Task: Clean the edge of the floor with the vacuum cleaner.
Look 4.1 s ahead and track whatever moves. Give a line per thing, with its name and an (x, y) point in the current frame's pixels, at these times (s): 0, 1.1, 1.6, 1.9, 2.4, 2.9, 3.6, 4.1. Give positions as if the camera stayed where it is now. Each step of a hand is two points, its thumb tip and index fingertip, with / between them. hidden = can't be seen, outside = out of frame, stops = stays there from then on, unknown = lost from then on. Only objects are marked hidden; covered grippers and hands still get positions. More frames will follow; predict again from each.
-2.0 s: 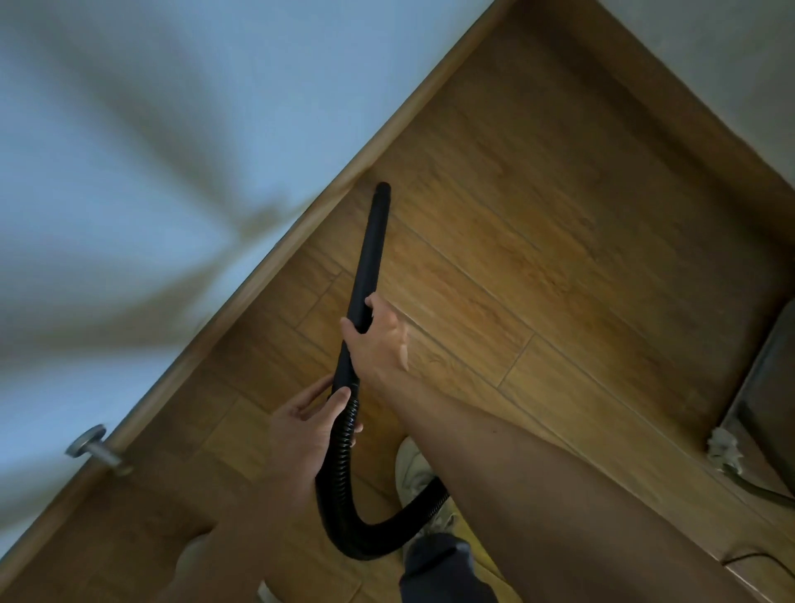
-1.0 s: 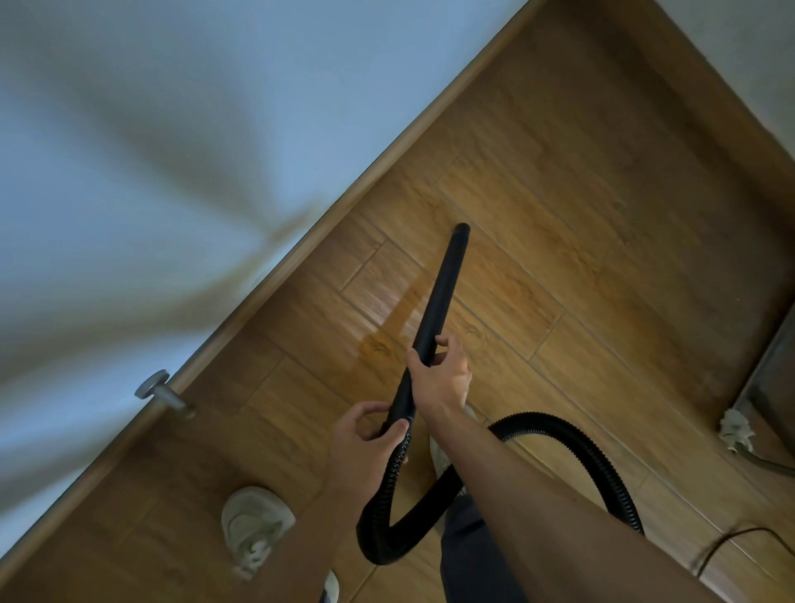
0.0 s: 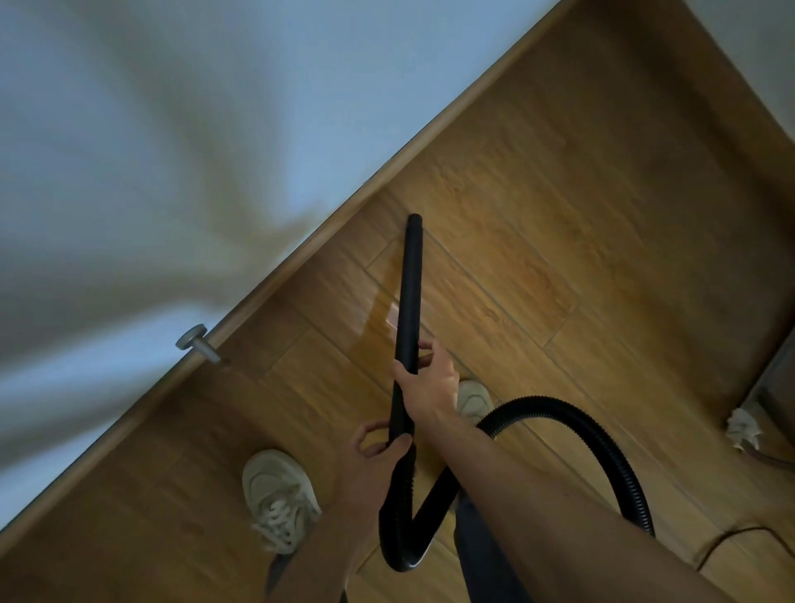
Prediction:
black vacuum wand with hose: (409, 321) (340, 385) (376, 455) (349, 473) (278, 525) (301, 569) outside outside
left hand: (414, 438)/(402, 427) (340, 517)/(326, 502) (378, 583)/(365, 569) (363, 596)/(347, 585) outside outside outside outside
right hand: (396, 358)/(415, 345) (326, 424)/(345, 407) (364, 482)/(381, 466) (339, 495)/(357, 477) (276, 554)/(295, 535) (300, 594)/(316, 581) outside outside

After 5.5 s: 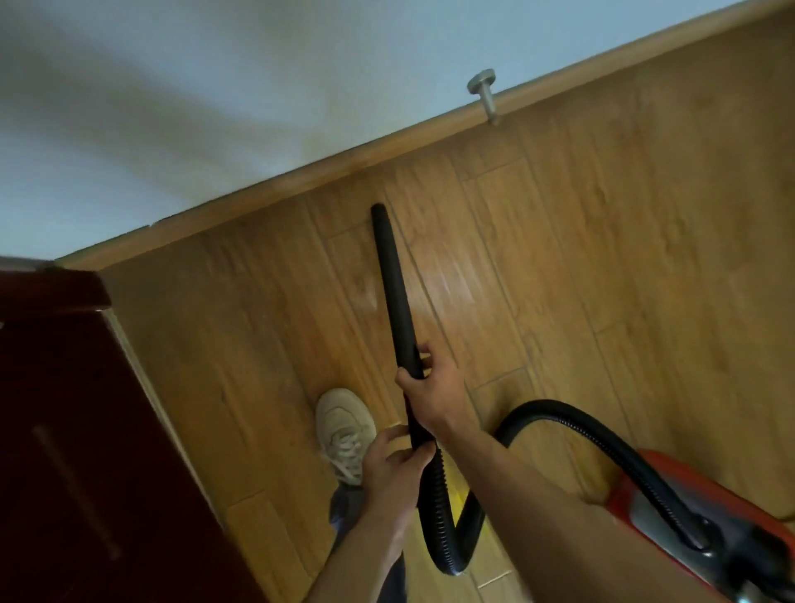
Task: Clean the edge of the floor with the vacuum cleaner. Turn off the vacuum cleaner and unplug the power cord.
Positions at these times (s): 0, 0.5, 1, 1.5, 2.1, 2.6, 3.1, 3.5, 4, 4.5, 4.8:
black vacuum wand with hose: (401, 323) (488, 307) (715, 397) outside outside outside outside outside (629, 598) (662, 591) (662, 591)
left hand: (436, 448)/(424, 434) (498, 447)/(488, 425) (640, 542)/(659, 513) outside outside outside outside outside/(651, 601) outside/(615, 583) outside/(674, 583) outside
right hand: (398, 368)/(409, 352) (494, 356)/(513, 345) (716, 464)/(735, 473) outside outside outside (750, 597)/outside outside outside outside outside

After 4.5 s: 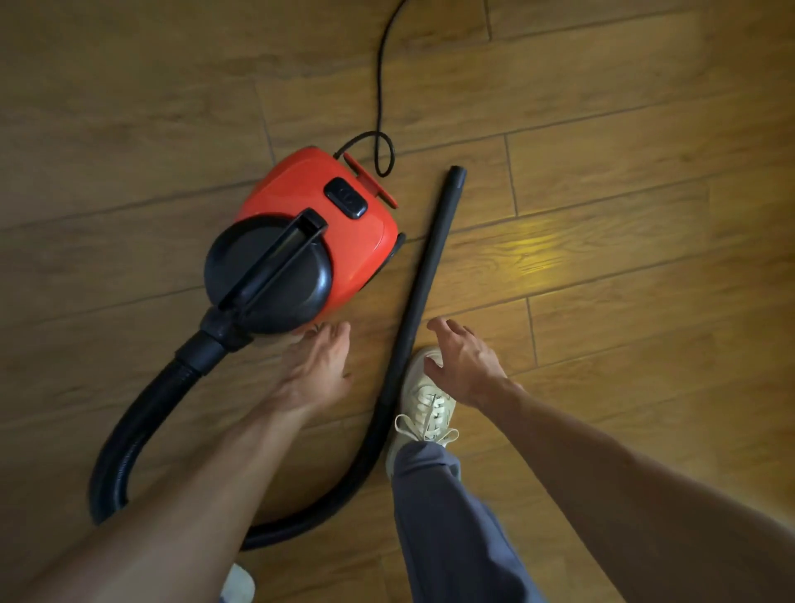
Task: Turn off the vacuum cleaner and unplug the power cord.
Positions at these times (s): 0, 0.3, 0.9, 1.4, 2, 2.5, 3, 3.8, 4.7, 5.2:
left hand: (349, 379)/(339, 335) (334, 401)/(330, 349) (201, 447)/(222, 292) unknown
right hand: (424, 357)/(430, 324) (427, 386)/(439, 343) (459, 513)/(524, 394) unknown

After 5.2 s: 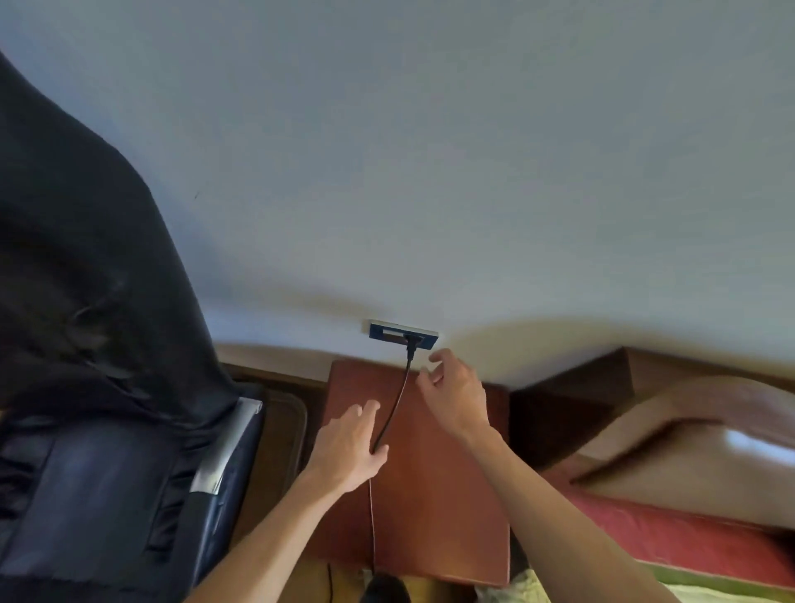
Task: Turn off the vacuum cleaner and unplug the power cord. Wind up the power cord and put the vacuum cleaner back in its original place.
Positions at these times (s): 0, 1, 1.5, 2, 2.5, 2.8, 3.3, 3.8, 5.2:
black power cord with plug: (411, 344) (405, 407) (385, 431) (207, 597) outside outside outside hidden outside
left hand: (394, 436)/(379, 396) (395, 489)/(388, 487) (388, 525)/(384, 525) outside outside outside outside unknown
right hand: (422, 370)/(428, 361) (395, 408)/(409, 423) (377, 430)/(382, 449) outside outside outside outside unknown

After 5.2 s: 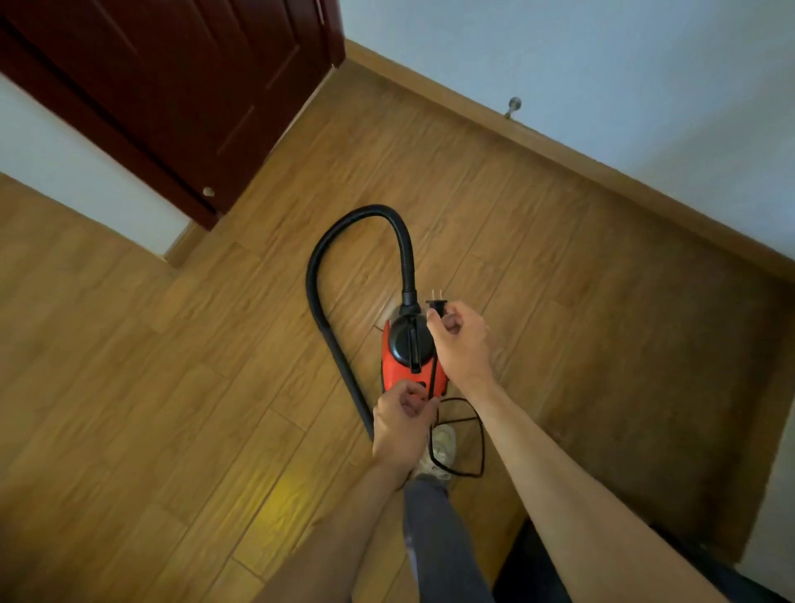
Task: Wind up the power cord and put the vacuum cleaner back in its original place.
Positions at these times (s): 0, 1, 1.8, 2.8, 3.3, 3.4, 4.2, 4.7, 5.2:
black vacuum wand with hose: (350, 385) (350, 385) (351, 385) (318, 399) (285, 381) (273, 380) outside outside outside
red and black canister vacuum cleaner: (411, 352) (411, 352) (410, 352) (402, 351) (377, 312) (373, 305) (53, 379) outside outside
black power cord with plug: (436, 308) (418, 318) (413, 319) (405, 313) (376, 260) (369, 246) outside outside hidden
left hand: (435, 399)/(428, 398) (413, 371)/(410, 368) (345, 357)/(339, 363) (318, 349)/(304, 342) (269, 323)/(249, 312) (252, 324)/(229, 314) outside outside unknown
right hand: (432, 310)/(436, 327) (414, 317)/(417, 320) (410, 318)/(416, 314) (400, 312)/(405, 319) (366, 259)/(385, 261) (358, 247)/(377, 248) outside outside unknown

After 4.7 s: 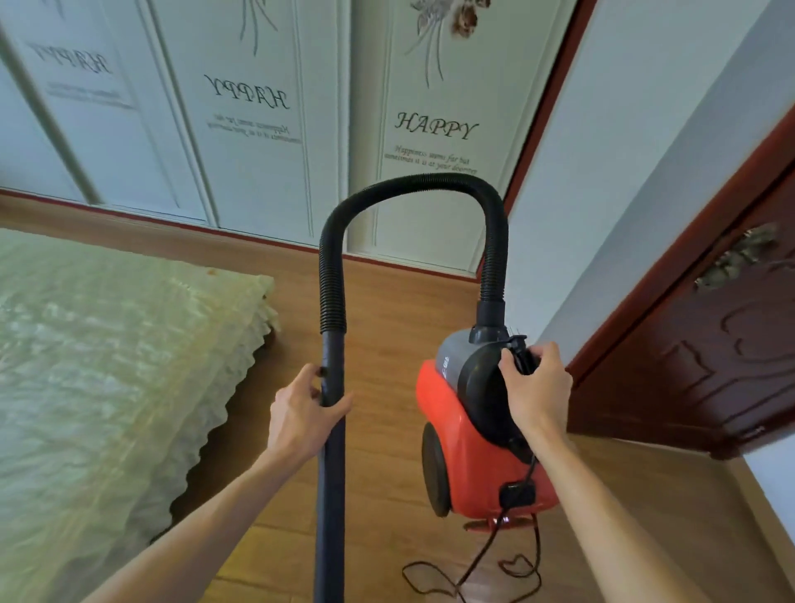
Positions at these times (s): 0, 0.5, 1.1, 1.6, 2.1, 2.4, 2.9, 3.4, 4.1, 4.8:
black vacuum wand with hose: (332, 466) (263, 363) (251, 240) (241, 175) (222, 138) (213, 118) (185, 102) (127, 89) (49, 68) outside
red and black canister vacuum cleaner: (484, 425) (388, 325) (342, 207) (310, 155) (277, 124) (252, 110) (212, 95) (159, 89) (77, 74) (4, 57)
black power cord with plug: (520, 353) (406, 261) (350, 158) (317, 113) (274, 84) (242, 71) (197, 56) (138, 52) (52, 35) outside
left hand: (352, 391)/(328, 375) (274, 301)/(253, 296) (249, 197)/(231, 191) (242, 141)/(226, 139) (215, 113)/(199, 110) (197, 98)/(181, 97) (160, 89)/(143, 89) (104, 82)/(87, 84) (26, 66)/(8, 69) outside
right hand: (508, 349)/(524, 354) (397, 261)/(409, 263) (342, 158)/(352, 159) (309, 113)/(318, 114) (268, 85)/(276, 87) (237, 72)/(245, 73) (191, 58)/(198, 58) (132, 52)/(139, 53) (46, 36)/(54, 37) outside

